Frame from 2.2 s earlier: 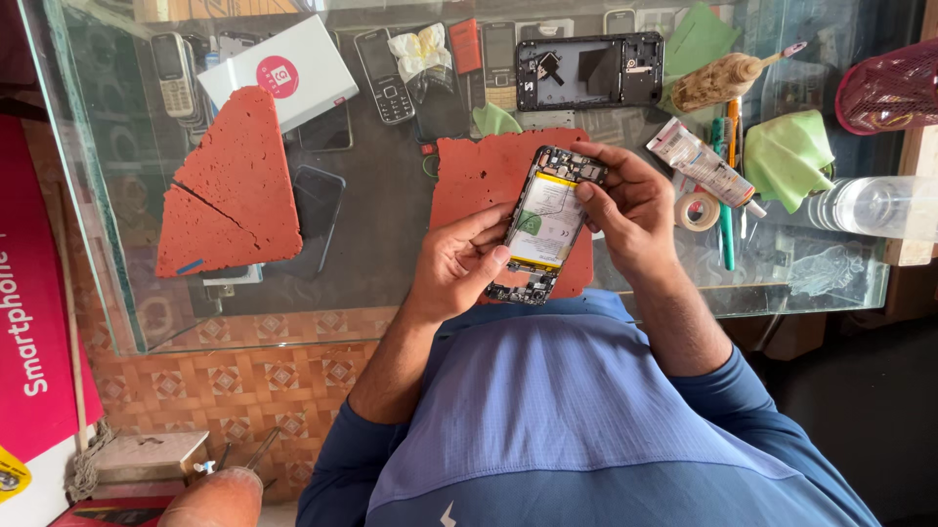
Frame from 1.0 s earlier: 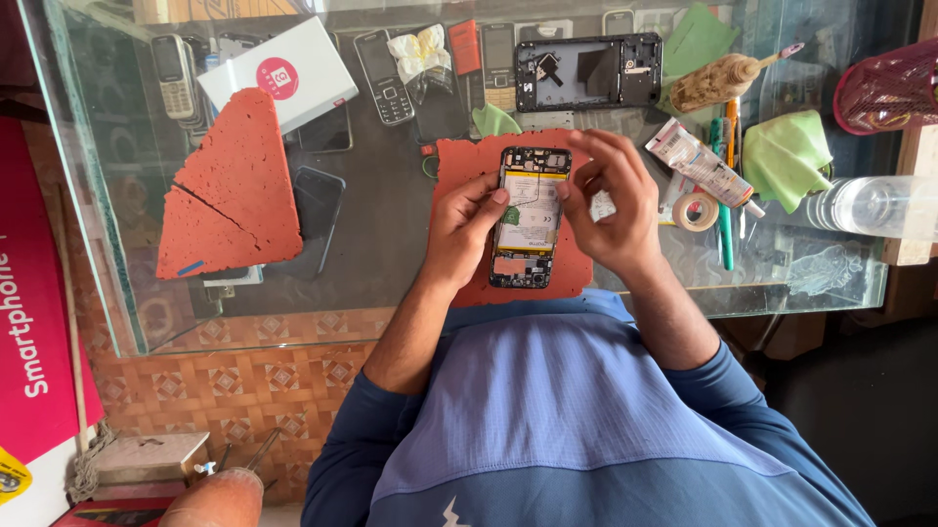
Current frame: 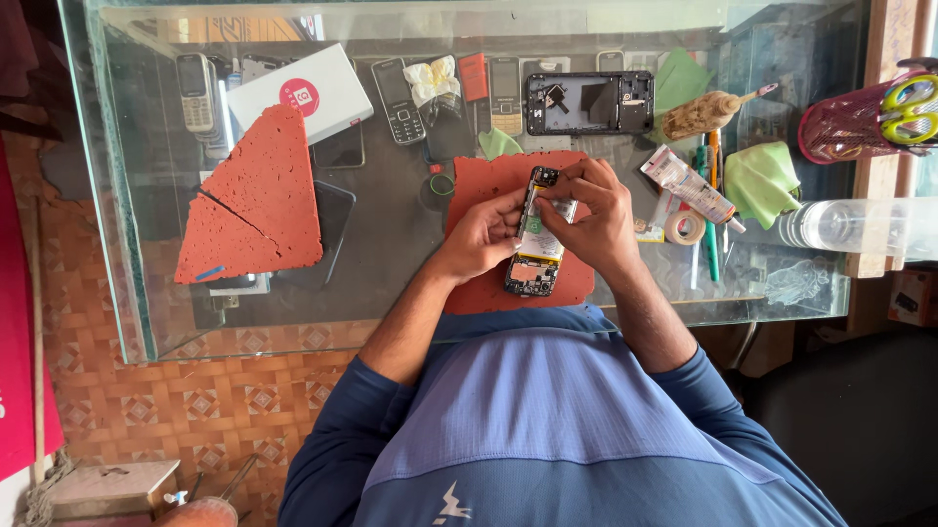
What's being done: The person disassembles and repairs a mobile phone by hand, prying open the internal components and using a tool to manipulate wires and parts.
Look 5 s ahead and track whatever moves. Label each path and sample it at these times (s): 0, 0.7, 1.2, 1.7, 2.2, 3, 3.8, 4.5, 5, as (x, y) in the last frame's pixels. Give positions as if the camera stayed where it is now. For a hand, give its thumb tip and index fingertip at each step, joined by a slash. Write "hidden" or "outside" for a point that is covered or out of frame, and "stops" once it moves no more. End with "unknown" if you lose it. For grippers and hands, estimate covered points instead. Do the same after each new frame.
opened smartphone with exposed battery: (541, 231) (542, 232) (549, 231) (543, 232) (540, 231) (557, 236) (553, 250) (558, 253) (547, 239)
left hand: (520, 246)/(541, 189) (517, 247)/(545, 186) (523, 251)/(544, 184) (521, 233)/(541, 185) (514, 215)/(534, 195) (527, 224)/(544, 194) (527, 207)/(523, 245) (530, 211)/(539, 225) (523, 195)/(529, 209)
right hand: (543, 206)/(548, 193) (542, 198)/(553, 195) (546, 195)/(559, 192) (545, 199)/(555, 192) (563, 203)/(570, 168) (569, 223)/(600, 149) (562, 241)/(583, 169) (595, 214)/(581, 183) (576, 206)/(607, 165)

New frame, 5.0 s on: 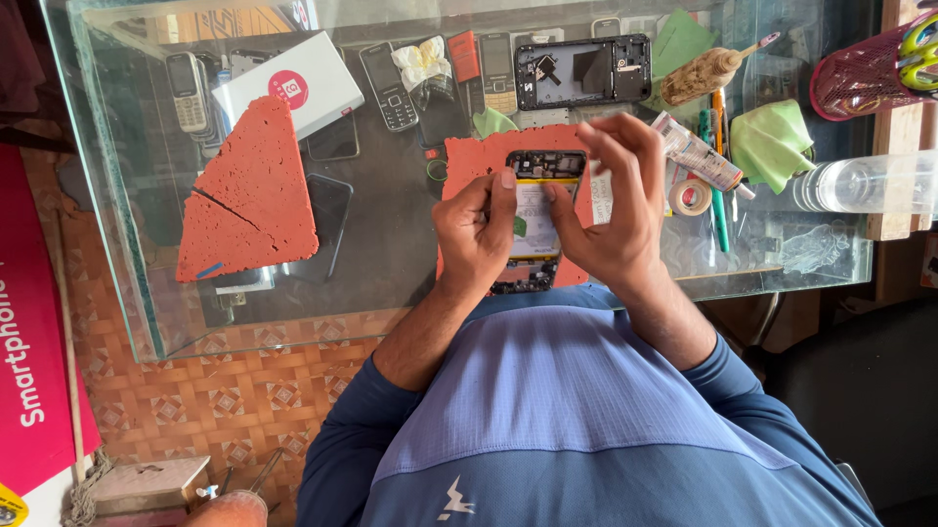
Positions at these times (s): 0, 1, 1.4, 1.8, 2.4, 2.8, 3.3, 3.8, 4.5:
left hand: (508, 177)/(517, 191) (523, 179)/(526, 182) (514, 170)/(520, 180) (507, 168)/(515, 187) (512, 168)/(516, 190) (511, 168)/(512, 198) (505, 168)/(516, 178) (519, 177)/(528, 178) (524, 180)/(535, 180)
right hand: (564, 185)/(591, 140) (545, 183)/(548, 124) (542, 182)/(536, 134) (540, 184)/(541, 167) (537, 183)/(544, 169) (541, 171)/(547, 159) (542, 187)/(529, 169) (563, 172)/(561, 136) (557, 178)/(561, 155)

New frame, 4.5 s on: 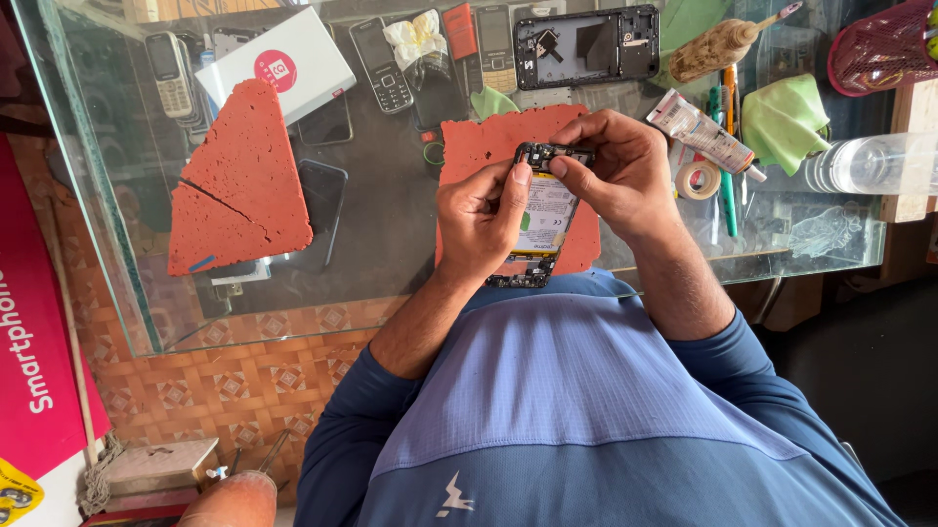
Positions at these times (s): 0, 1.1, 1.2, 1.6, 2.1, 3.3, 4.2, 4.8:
opened smartphone with exposed battery: (538, 215) (541, 216) (541, 216) (553, 208) (570, 192) (560, 202) stops
left hand: (523, 169)/(535, 168) (525, 179)/(540, 168) (517, 182)/(538, 168) (505, 178)/(539, 161) (523, 214)/(529, 215) (520, 214)/(531, 202) (529, 203)/(536, 164) (529, 197)/(536, 162)
right hand: (557, 166)/(562, 141) (554, 173)/(558, 147) (554, 174)/(560, 147) (570, 150)/(564, 137) (602, 132)/(594, 123) (585, 146)/(577, 133) stops

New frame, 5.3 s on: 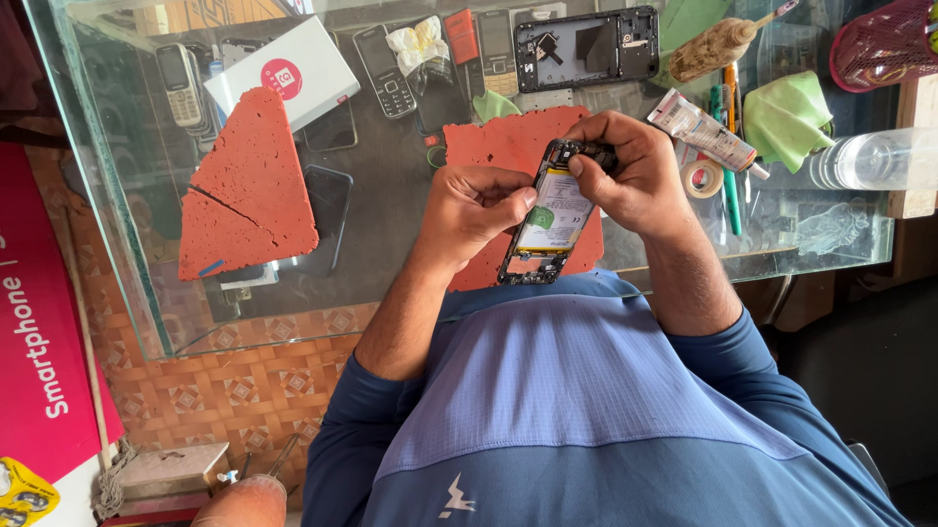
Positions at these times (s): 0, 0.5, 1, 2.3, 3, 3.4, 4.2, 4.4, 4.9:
left hand: (530, 194)/(538, 187) (533, 188)/(541, 187) (535, 178)/(546, 167) (547, 196)/(553, 200) (535, 198)/(546, 195) (540, 201)/(553, 188) (524, 189)/(540, 171) (514, 186)/(531, 174) (533, 187)/(543, 170)
right hand: (576, 163)/(569, 148) (574, 177)/(564, 160) (573, 170)/(572, 156) (567, 192)/(576, 170) (562, 192)/(570, 162) (566, 190)/(571, 165) (608, 183)/(583, 138) (594, 175)/(583, 143) (588, 174)/(597, 166)

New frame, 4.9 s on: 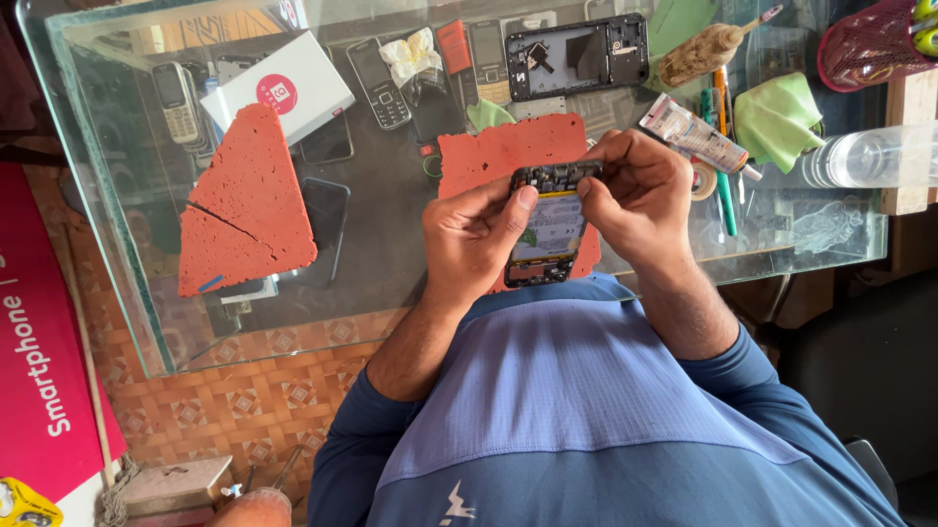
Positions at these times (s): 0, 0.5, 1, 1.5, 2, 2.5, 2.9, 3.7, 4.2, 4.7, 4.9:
opened smartphone with exposed battery: (550, 224) (554, 230) (539, 229) (544, 227) (545, 221) (528, 202) (526, 192) (542, 194) (538, 195) (531, 181) (532, 193)
left hand: (528, 193)/(537, 176) (538, 215)/(546, 196) (511, 208)/(517, 190) (520, 217)/(521, 191) (519, 213)/(523, 190) (507, 191)/(511, 173) (499, 172)/(501, 154) (520, 189)/(518, 169) (512, 187)/(514, 169) (505, 155)/(512, 140) (491, 179)/(505, 179)
right hand: (583, 178)/(592, 171) (574, 197)/(581, 184) (597, 203)/(595, 186) (597, 204)/(600, 191) (590, 196)/(594, 186) (568, 169)/(568, 159) (566, 158)/(559, 140) (572, 166)/(575, 157) (571, 172)/(567, 149) (551, 141)/(551, 126) (532, 149)/(527, 132)

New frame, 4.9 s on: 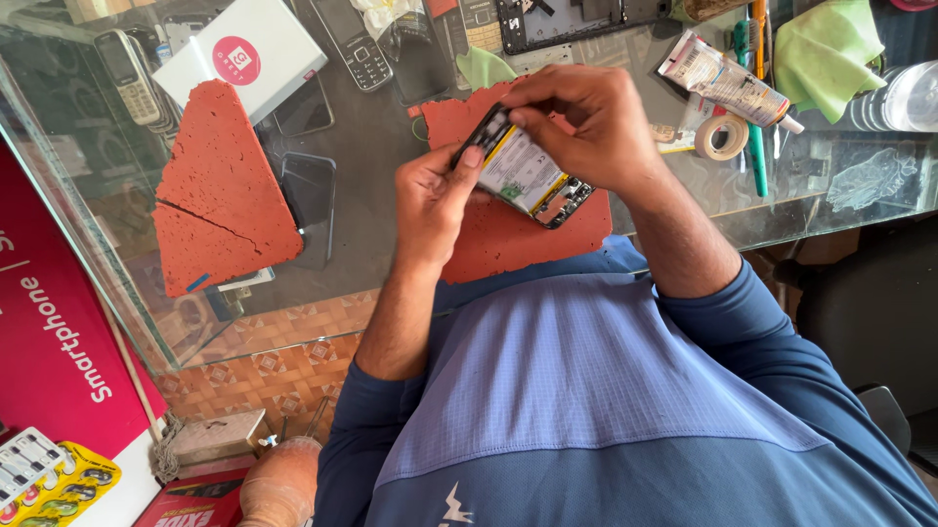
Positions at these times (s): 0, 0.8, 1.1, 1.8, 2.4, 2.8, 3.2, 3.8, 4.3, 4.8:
opened smartphone with exposed battery: (520, 167) (525, 183) (523, 179) (516, 172) (507, 164) (501, 169) (490, 179) (486, 177) (486, 176) (498, 189)
left hand: (473, 153)/(491, 150) (445, 204)/(440, 191) (457, 193)/(448, 184) (458, 182)/(439, 144) (492, 148)/(497, 119) (506, 151)/(492, 128) (500, 149)/(483, 137) (498, 146)/(478, 133) (497, 140)/(481, 128) (512, 155)/(497, 143)
right hand: (517, 116)/(509, 96) (509, 235)/(459, 171) (502, 236)/(458, 170) (507, 211)/(496, 131) (538, 133)/(548, 120) (530, 141)/(542, 131) (523, 146)/(528, 137) (514, 143)/(522, 137) (519, 140)/(513, 132) (534, 157)/(530, 139)

